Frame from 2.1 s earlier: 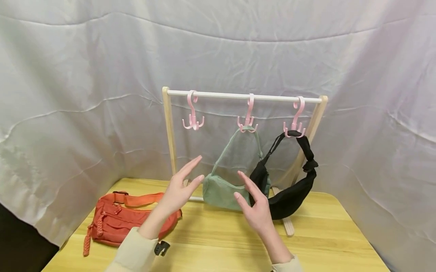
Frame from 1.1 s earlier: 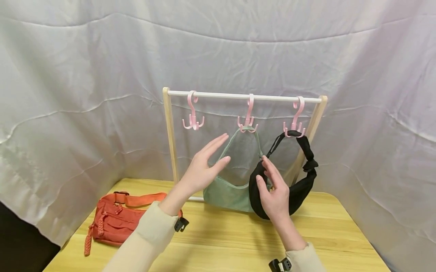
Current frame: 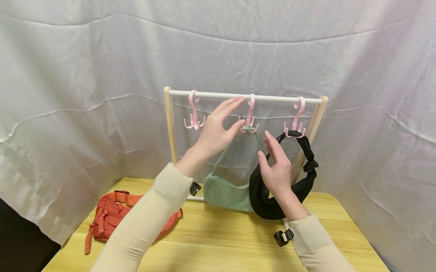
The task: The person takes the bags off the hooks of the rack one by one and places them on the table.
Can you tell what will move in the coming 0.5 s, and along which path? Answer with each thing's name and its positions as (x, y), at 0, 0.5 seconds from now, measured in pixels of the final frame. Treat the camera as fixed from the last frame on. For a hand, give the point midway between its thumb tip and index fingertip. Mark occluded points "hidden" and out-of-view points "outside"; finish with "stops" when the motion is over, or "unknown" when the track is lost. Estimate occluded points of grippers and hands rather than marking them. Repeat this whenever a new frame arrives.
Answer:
left hand: (245, 110) (253, 97)

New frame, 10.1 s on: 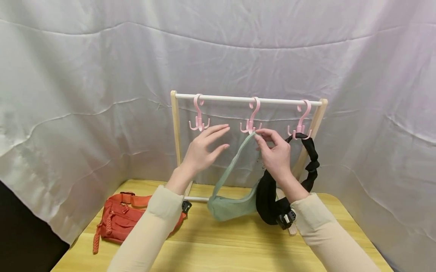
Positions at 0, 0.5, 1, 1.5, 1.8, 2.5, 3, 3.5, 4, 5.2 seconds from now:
mint green shoulder bag: (236, 207) (236, 211) (237, 211) (237, 211) (237, 211) (238, 211) (237, 211) (229, 208) (220, 202) (213, 193)
left hand: (230, 137) (225, 156) (220, 172) (220, 188) (220, 195) (220, 204) (218, 201) (208, 196) (195, 191) (181, 180)
right hand: (258, 134) (258, 138) (260, 139) (263, 139) (264, 140) (264, 140) (265, 140) (263, 140) (256, 145) (253, 177)

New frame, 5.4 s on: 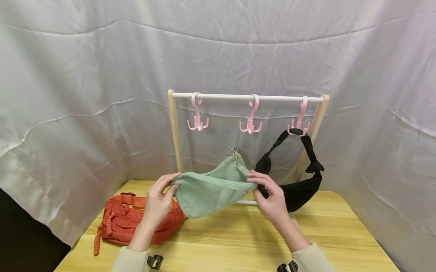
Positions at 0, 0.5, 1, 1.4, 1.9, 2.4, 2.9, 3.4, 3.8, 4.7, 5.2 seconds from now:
mint green shoulder bag: (213, 192) (211, 190) (209, 200) (212, 208) (218, 218) (219, 222) (222, 223) (225, 225) (227, 228) (229, 230) (232, 232)
left hand: (181, 179) (182, 179) (185, 184) (190, 187) (195, 190) (197, 191) (199, 194) (203, 196) (205, 198) (205, 205) (206, 204)
right hand: (251, 184) (251, 197) (252, 185) (254, 184) (256, 193) (255, 200) (255, 205) (257, 211) (258, 214) (259, 218) (260, 218)

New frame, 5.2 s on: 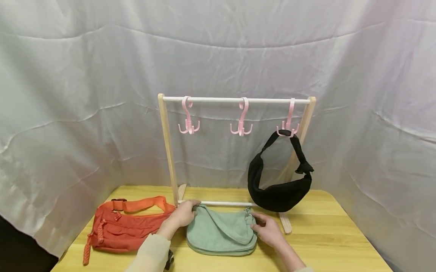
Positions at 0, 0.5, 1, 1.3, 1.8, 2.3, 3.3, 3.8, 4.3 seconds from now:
left hand: (200, 207) (203, 205) (207, 199) (214, 195) (228, 183) (242, 172) (259, 159) (265, 152) (267, 144)
right hand: (253, 219) (255, 218) (259, 207) (264, 200) (276, 186) (287, 169) (296, 132) (297, 119) (296, 105)

